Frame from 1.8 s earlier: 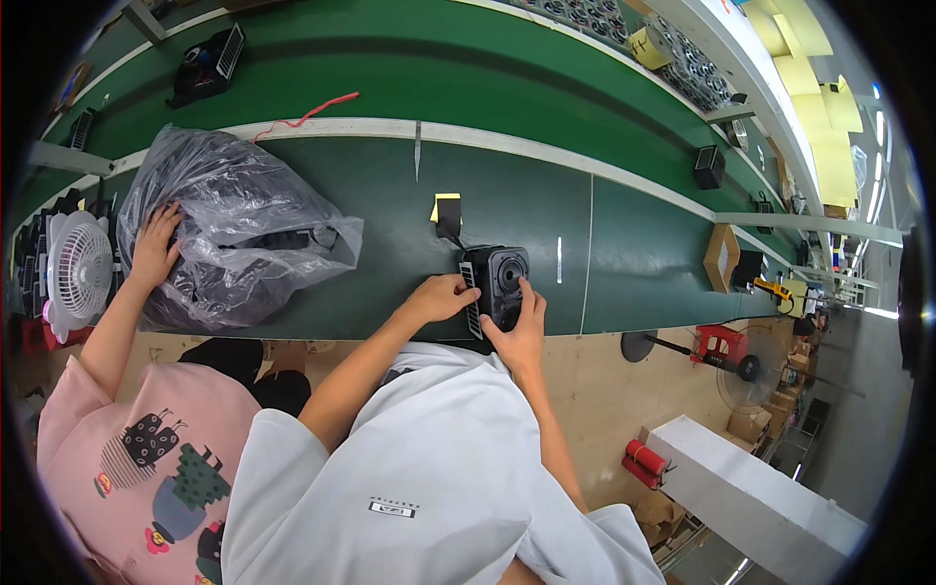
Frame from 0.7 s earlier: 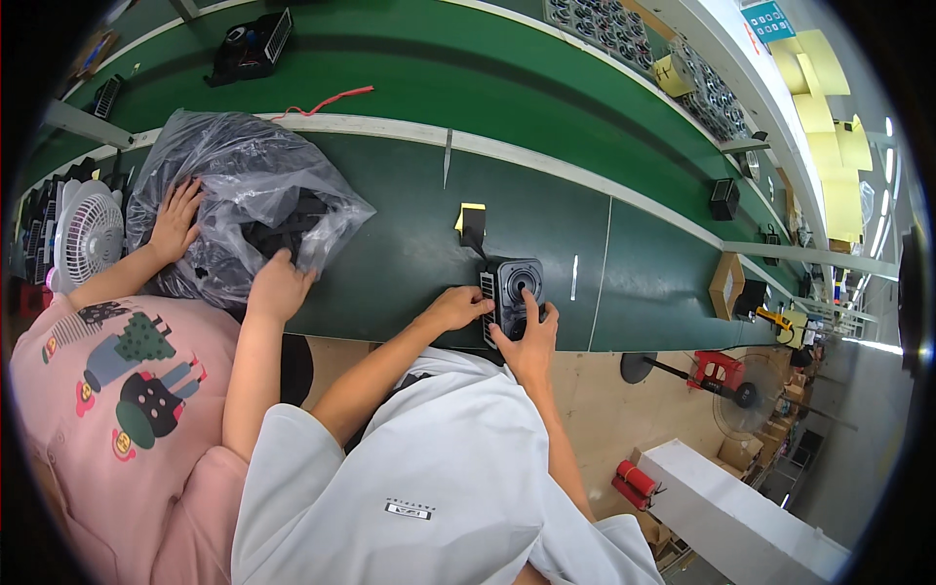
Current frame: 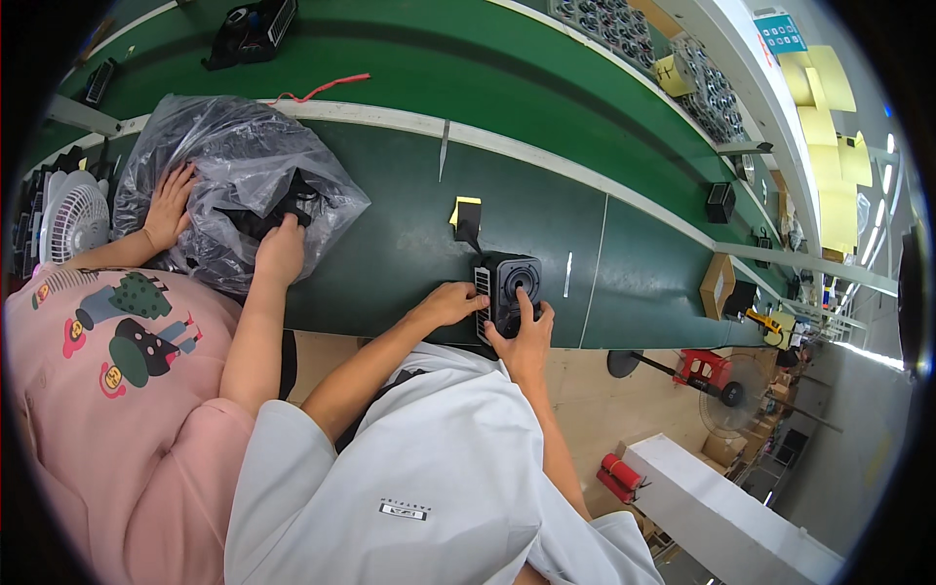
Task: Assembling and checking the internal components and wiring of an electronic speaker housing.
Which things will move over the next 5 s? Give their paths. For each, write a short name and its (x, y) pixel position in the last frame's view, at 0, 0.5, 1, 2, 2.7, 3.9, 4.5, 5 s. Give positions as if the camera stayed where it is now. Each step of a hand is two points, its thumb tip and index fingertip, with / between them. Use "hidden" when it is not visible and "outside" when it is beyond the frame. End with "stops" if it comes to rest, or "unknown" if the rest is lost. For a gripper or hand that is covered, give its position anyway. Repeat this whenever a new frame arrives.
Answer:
closed black speaker with solar panel and strap: (507, 295) (508, 297) (506, 294) (516, 293) (517, 296) (513, 295) (520, 298) (531, 302)
left hand: (492, 298)/(475, 301) (492, 299)/(476, 301) (486, 301)/(473, 300) (519, 294)/(495, 274) (523, 299)/(503, 277) (514, 300)/(491, 278) (517, 300)/(492, 278) (534, 303)/(508, 278)
right hand: (493, 324)/(525, 288) (494, 325)/(523, 287) (487, 322)/(517, 288) (518, 316)/(547, 289) (521, 317)/(550, 293) (514, 318)/(547, 297) (518, 321)/(553, 298) (534, 322)/(566, 299)

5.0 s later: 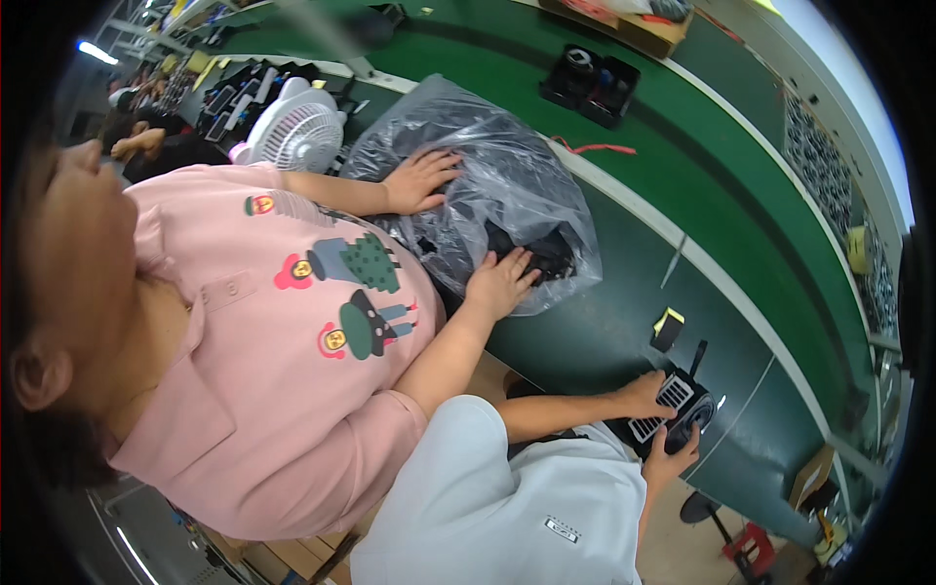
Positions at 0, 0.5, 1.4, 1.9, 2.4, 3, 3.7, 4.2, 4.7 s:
closed black speaker with solar panel and strap: (670, 409) (664, 400) (662, 405) (654, 392) (655, 394) (651, 391) (643, 395) (641, 396) (649, 385)
left hand: (672, 412)/(661, 381) (664, 406)/(656, 379) (664, 402)/(651, 376) (665, 397)/(646, 365) (657, 414)/(665, 368) (647, 378)/(630, 360) (647, 353)/(635, 345) (649, 350)/(639, 347) (711, 347)/(695, 344)
right hand: (665, 427)/(697, 420) (655, 417)/(689, 410) (659, 419)/(688, 411) (666, 408)/(680, 396) (685, 379)/(688, 368) (702, 383)/(685, 379) (675, 386)/(670, 387) (668, 390)/(666, 387) (667, 388)/(684, 380)

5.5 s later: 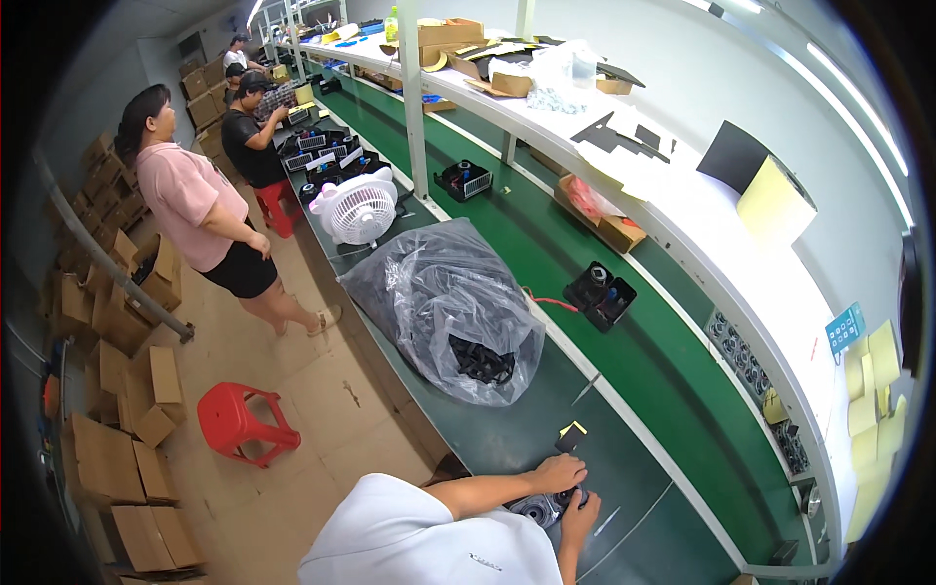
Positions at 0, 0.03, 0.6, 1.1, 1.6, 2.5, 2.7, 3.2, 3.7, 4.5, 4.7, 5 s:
closed black speaker with solar panel and strap: (544, 506) (544, 507) (556, 501) (548, 502) (549, 516) (640, 491) (704, 437) (711, 418) (704, 407) (691, 389) stops
open black speaker housing with wiring: (600, 295) (600, 295) (600, 295) (600, 295) (600, 295) (600, 295) (600, 295) (600, 295) (612, 306) (632, 323) stops
left hand: (586, 474)/(579, 473) (586, 473)/(579, 472) (561, 490)/(544, 487) (564, 487)/(546, 482) (562, 517)/(547, 496) (576, 505)/(574, 492) (559, 519)/(554, 512) (505, 467)/(503, 466) (502, 420)/(504, 424) (452, 404)/(450, 410) (456, 383)/(455, 389) (434, 346)/(433, 358)
right hand: (580, 493)/(587, 492) (578, 493)/(586, 493) (582, 501)/(583, 501) (577, 505)/(563, 501) (570, 530)/(553, 513) (630, 496)/(621, 485) (700, 436)/(689, 432) (696, 411)/(718, 426) (658, 400)/(672, 394) (629, 342)/(637, 340) (636, 352)/(648, 348) (647, 359)/(656, 366)

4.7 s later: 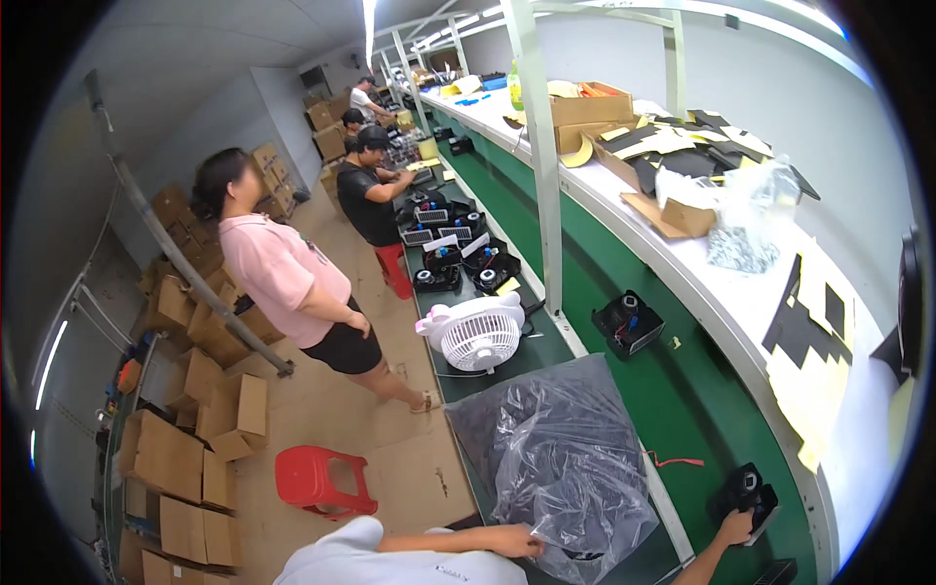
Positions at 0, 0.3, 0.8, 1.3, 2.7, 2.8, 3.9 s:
open black speaker housing with wiring: (746, 503) (742, 501) (707, 508) stops
left hand: (543, 550)/(541, 550) (530, 510)/(527, 518) (463, 449)/(465, 456) (419, 400)/(422, 406) (387, 365)/(390, 369) (386, 367)/(389, 371) (385, 320)/(388, 324)
right hand: (739, 511)/(753, 506) (746, 522)/(752, 529) (688, 538)/(690, 544) (602, 547)/(605, 557) (548, 519)/(550, 538) (547, 523)/(549, 542) (548, 535)/(561, 545)

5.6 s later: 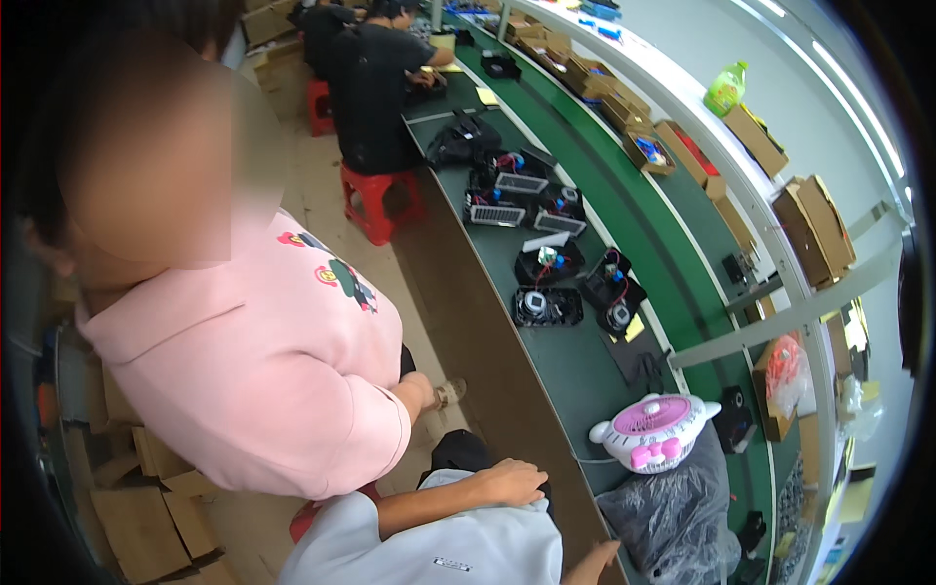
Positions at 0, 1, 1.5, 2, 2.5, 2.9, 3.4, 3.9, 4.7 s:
left hand: (539, 495)/(534, 483) (542, 493)/(534, 483) (541, 490)/(533, 478) (531, 491)/(525, 479) (470, 573)/(499, 554) unknown
right hand: (626, 539)/(616, 547) (620, 522)/(614, 517) (613, 522)/(606, 515) (616, 525)/(603, 517) (614, 524)/(600, 514) (612, 525)/(598, 517) (613, 524)/(597, 517) (613, 528)/(595, 519) (601, 528)/(578, 536)

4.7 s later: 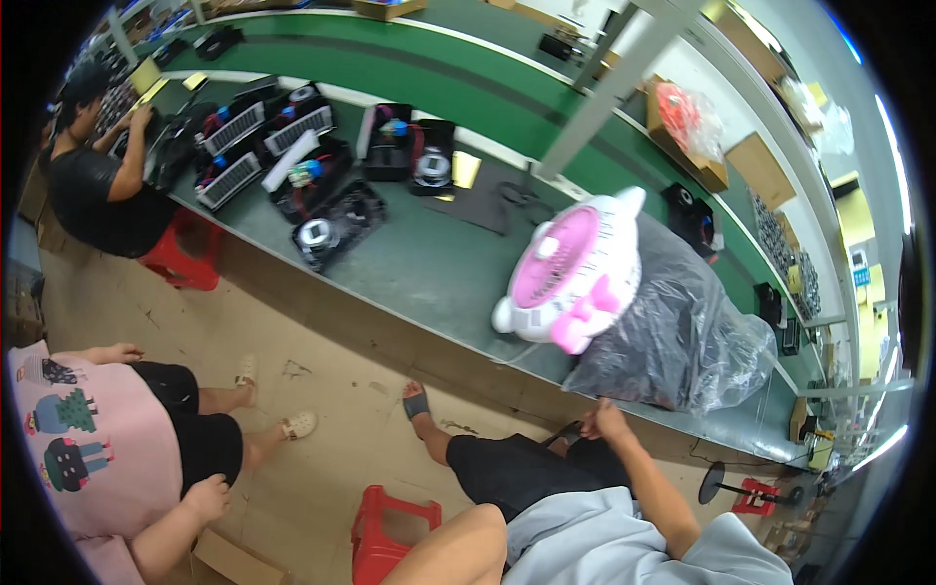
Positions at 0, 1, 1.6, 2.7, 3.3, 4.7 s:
open black speaker housing with wiring: (769, 304) (769, 304) (755, 322) (753, 419) (758, 418) (767, 422)
right hand: (603, 395)/(587, 417) (740, 400)/(737, 400) (759, 315)/(758, 313) (757, 405)/(755, 404) (741, 405)/(744, 404) (738, 399)/(738, 384)

